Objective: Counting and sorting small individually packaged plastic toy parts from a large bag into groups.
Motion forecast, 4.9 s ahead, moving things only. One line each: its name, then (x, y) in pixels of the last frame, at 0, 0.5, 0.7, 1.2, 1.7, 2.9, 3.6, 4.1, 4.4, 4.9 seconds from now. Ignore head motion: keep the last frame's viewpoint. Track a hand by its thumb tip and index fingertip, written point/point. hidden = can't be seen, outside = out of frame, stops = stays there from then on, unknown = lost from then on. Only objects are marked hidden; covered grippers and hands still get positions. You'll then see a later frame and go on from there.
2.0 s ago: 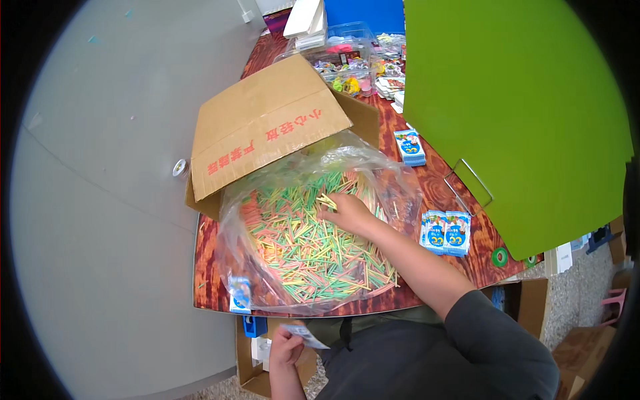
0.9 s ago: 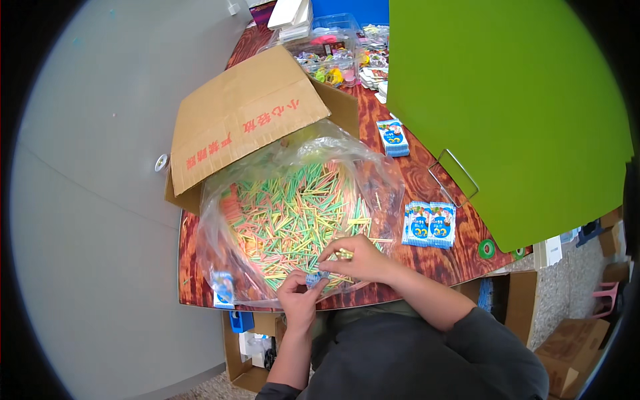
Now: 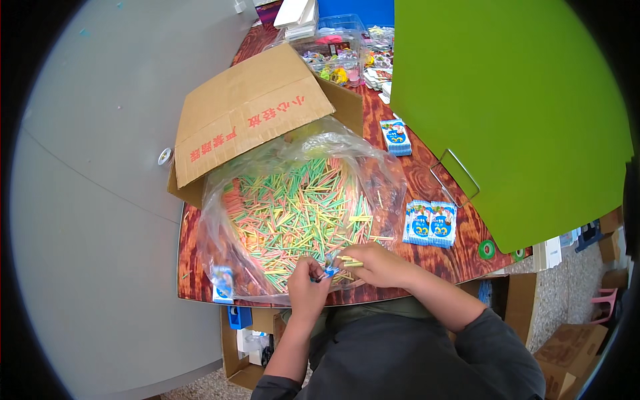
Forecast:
blue and white CC packet: (328, 270) (332, 264) (333, 262) (335, 270) (337, 279) (329, 281) (327, 289) (379, 310) (331, 294) (328, 279)
bunch of colored plastic sticks: (351, 263) (351, 275) (351, 270) (353, 284) (363, 273) (373, 243) (367, 261) (351, 265) (365, 264) (361, 271)
left hand: (329, 272)/(316, 269) (328, 268)/(322, 259) (335, 267)/(328, 252) (340, 280)/(339, 274) (342, 284)/(337, 268) (341, 291)/(334, 274) (341, 291)/(339, 268) (364, 308)/(367, 298) (352, 299)/(345, 280) (326, 284)/(339, 266)
right hand: (348, 272)/(337, 263) (361, 274)/(341, 264) (352, 276)/(338, 268) (348, 291)/(351, 288) (354, 280)/(349, 279) (354, 239)/(355, 245) (346, 250)/(350, 251) (339, 259)/(349, 255) (341, 256)/(352, 258) (335, 264)/(346, 264)

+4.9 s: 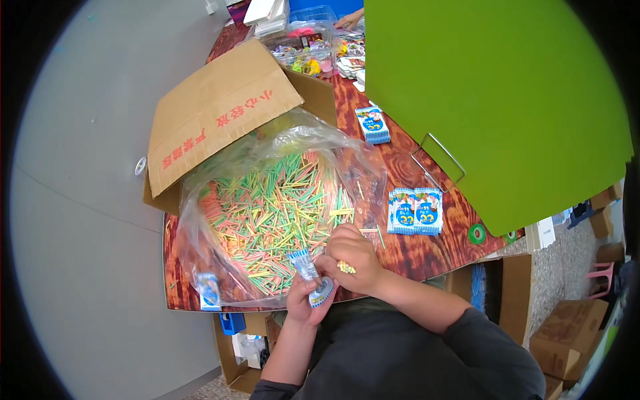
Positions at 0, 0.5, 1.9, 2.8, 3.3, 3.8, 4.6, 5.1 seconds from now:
blue and white CC packet: (312, 278) (302, 285) (314, 289) (325, 277) (331, 279) (334, 278) (333, 266) (338, 269)
bunch of colored plastic sticks: (346, 267) (347, 267) (348, 266) (355, 241) (344, 247) (343, 248) hidden hidden
left hand: (311, 284)/(322, 263) (322, 292)/(312, 274) (332, 297)/(325, 280) (330, 284)/(319, 274) (337, 285)/(326, 272) (338, 285)/(326, 271) (348, 278)/(337, 266) (342, 280)/(339, 268)
right hand: (318, 261)/(329, 261) (317, 260)/(333, 260) (319, 261)/(335, 258) (330, 233)/(309, 241) (321, 242)/(304, 253) (319, 246)/(313, 261) (344, 266)/(336, 248) (354, 272)/(343, 250)

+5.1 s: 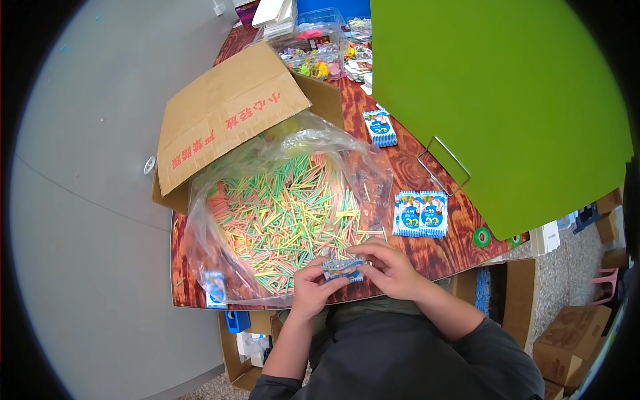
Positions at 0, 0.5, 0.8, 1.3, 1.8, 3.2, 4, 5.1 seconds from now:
blue and white CC packet: (343, 270) (355, 288) (359, 286) (417, 210) stops
blue and white CC packet: (215, 290) (215, 290) (215, 290) (215, 290) (213, 284) (197, 282) (319, 263) (339, 273)
left hand: (347, 281)/(344, 269) (357, 287)/(357, 282) (360, 289)/(362, 278) (343, 277)/(342, 264) (210, 288)/(201, 276) (202, 284)/(202, 284) (325, 263)/(309, 261) (341, 284)/(324, 263)
right hand: (359, 273)/(348, 251) (357, 282)/(338, 273) (360, 287)/(345, 275) (419, 204)/(417, 196) (400, 225)/(400, 212) (327, 224)/(319, 210) (349, 253)/(340, 245) (346, 289)/(344, 277)

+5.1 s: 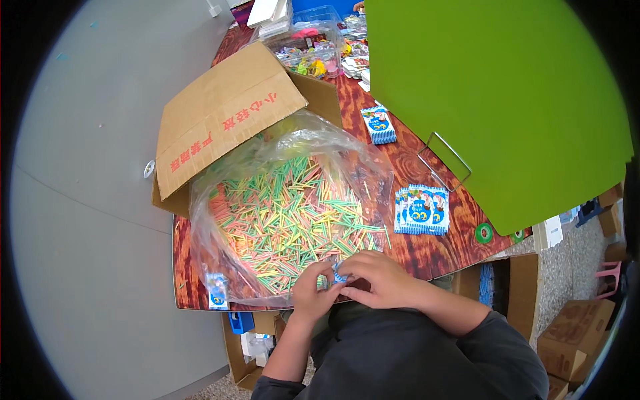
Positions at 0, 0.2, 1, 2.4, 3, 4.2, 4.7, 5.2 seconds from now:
blue and white CC packet: (339, 273) (338, 277) (357, 290) (302, 272) (309, 276) (291, 256) (284, 256) (278, 260)
bunch of colored plastic sticks: hidden hidden hidden hidden (335, 205) (322, 225) (322, 240) (324, 244)
left hand: (343, 283)/(324, 263) (357, 284)/(336, 259) (348, 296)/(352, 280) (310, 284)/(300, 265) (314, 286)/(306, 267) (312, 264)/(314, 251) (294, 266)/(303, 248) (289, 271)/(295, 259)
right hand: (347, 288)/(345, 277) (351, 289)/(348, 282) (357, 323)/(364, 304) (337, 234)/(342, 206) (348, 231)/(341, 219) (296, 228)/(305, 242) (300, 245)/(300, 242) (305, 249)/(301, 241)

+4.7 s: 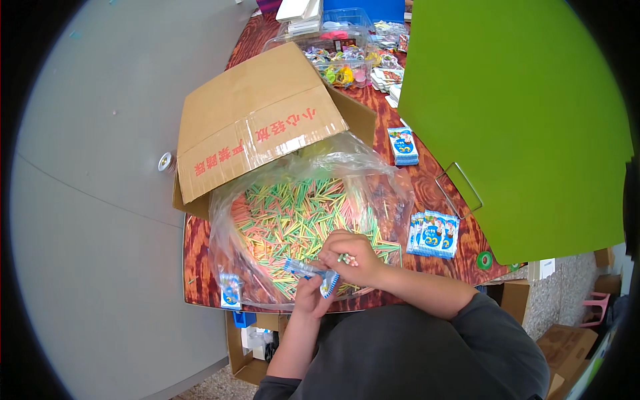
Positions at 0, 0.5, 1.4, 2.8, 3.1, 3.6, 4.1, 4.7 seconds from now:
blue and white CC packet: (314, 275) (312, 281) (369, 303) (331, 299) (331, 300) (331, 285) (336, 288) (339, 282)
bunch of colored plastic sticks: (346, 259) (347, 262) (350, 258) (359, 269) (359, 271) (361, 251) (349, 264) hidden
left hand: (315, 278)/(322, 260) (311, 284)/(317, 273) (353, 298)/(352, 293) (342, 300)/(330, 287) (341, 301)/(330, 289) (342, 289)/(329, 278) (345, 291)/(333, 274) (353, 288)/(341, 271)
right hand: (325, 262)/(326, 259) (329, 266)/(327, 259) (327, 261)/(334, 255) (331, 259)/(338, 261) (332, 260)/(338, 261) (334, 250)/(313, 252) (327, 259)/(308, 268) (338, 313)/(314, 271)

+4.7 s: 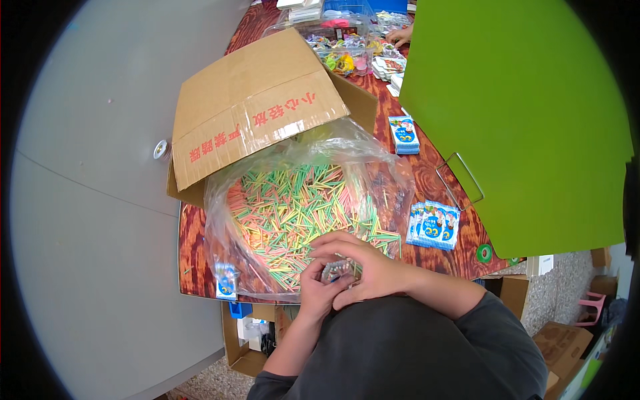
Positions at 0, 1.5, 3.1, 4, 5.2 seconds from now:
blue and white CC packet: (338, 272) (394, 275) (444, 226) stops
blue and white CC packet: (226, 282) (226, 282) (229, 274) (329, 265) (345, 278)
left hand: (352, 278)/(339, 261) (376, 286)/(377, 280) (232, 285)/(231, 286) (339, 268)/(331, 264) (346, 281)/(339, 271)
right hand: (337, 304)/(312, 260) (379, 284)/(368, 273) (356, 230)/(351, 221) (356, 265)/(351, 252) (354, 308)/(347, 288)

